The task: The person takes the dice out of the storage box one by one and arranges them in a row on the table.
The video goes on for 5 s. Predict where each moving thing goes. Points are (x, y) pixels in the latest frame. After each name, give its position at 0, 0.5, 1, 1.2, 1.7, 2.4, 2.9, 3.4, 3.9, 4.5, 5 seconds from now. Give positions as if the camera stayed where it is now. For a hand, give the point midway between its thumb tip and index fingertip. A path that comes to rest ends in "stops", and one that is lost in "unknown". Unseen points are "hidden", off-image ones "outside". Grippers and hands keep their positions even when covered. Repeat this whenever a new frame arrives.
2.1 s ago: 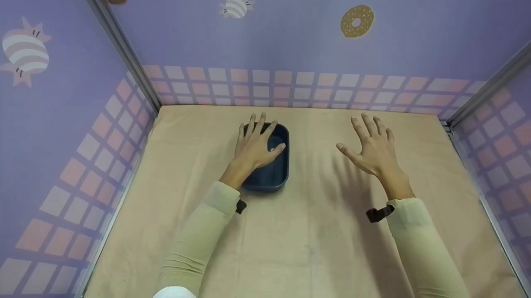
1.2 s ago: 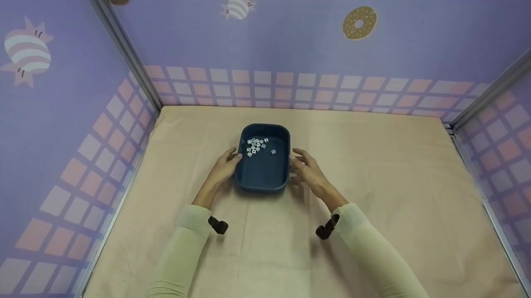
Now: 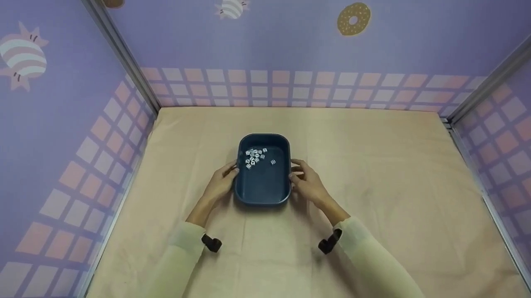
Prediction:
small white die: (273, 162) hidden hidden hidden hidden (300, 161) (309, 178) stops
left hand: (235, 160) (239, 147) stops
right hand: (287, 163) (268, 154) (265, 158) (267, 158) (269, 158) (296, 159) (306, 176) stops

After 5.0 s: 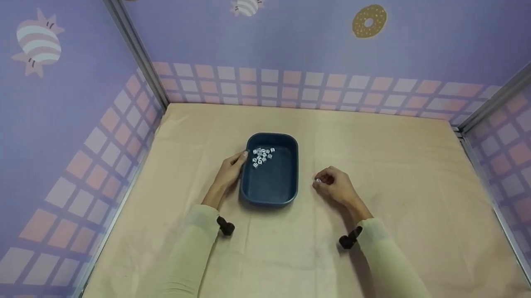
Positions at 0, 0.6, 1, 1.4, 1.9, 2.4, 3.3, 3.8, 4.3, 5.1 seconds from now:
small white die: (256, 165) (256, 165) (256, 165) (256, 165) (256, 165) (256, 165) (253, 166) (252, 167) (252, 173) (294, 169)
right hand: (312, 178) (312, 178) (313, 177) (312, 177) (311, 165) (267, 146) (252, 163) (250, 166) (249, 169) (292, 168)

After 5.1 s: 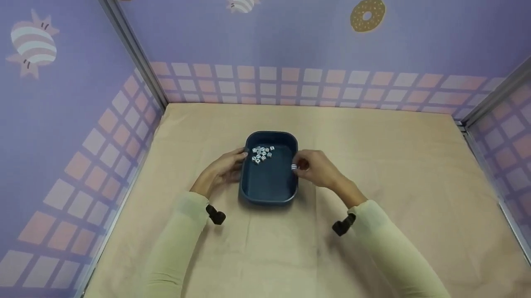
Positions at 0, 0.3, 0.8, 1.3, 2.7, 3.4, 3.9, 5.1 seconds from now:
small white die: (294, 166) (321, 167) (322, 177) stops
right hand: (291, 165) (317, 166) (320, 176) (319, 177) (314, 170) (260, 145) (252, 155) (255, 164)

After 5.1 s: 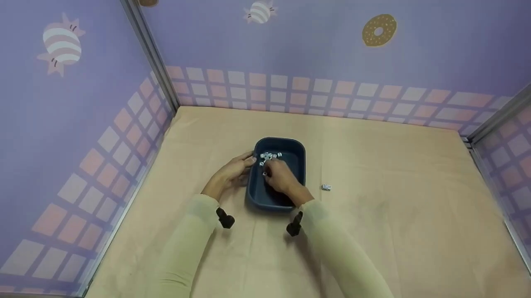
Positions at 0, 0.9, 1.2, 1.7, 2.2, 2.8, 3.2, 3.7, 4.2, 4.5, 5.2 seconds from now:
small white die: (265, 173) (323, 171) (334, 185) stops
right hand: (262, 169) (319, 168) (331, 182) (328, 185) (325, 185) (324, 182) (302, 158) (266, 148) (259, 162) (258, 164) (259, 171)

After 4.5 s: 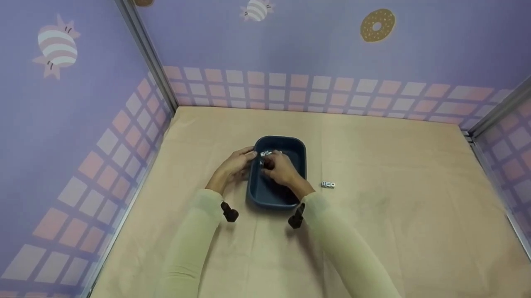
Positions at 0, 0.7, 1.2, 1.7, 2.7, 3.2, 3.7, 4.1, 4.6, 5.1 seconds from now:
small white die: (262, 163) (262, 173) (278, 167) (334, 170) (337, 185) stops
right hand: (258, 163) (259, 170) (276, 164) (329, 167) (333, 183) (331, 183) (327, 174) (292, 155) (266, 153) (265, 160)

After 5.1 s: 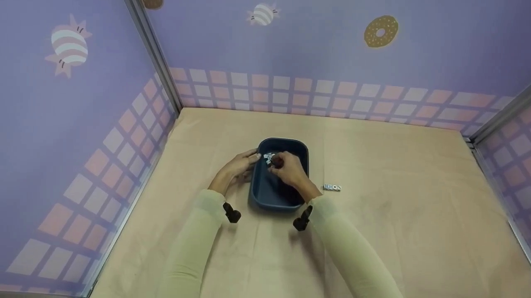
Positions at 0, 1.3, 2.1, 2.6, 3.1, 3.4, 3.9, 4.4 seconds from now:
small white die: (271, 167) (297, 158) (343, 183) (343, 188) (343, 189) (344, 188) hidden hidden
right hand: (268, 162) (294, 155) (342, 180) (340, 186) (337, 186) (336, 187) (329, 174) (291, 153)

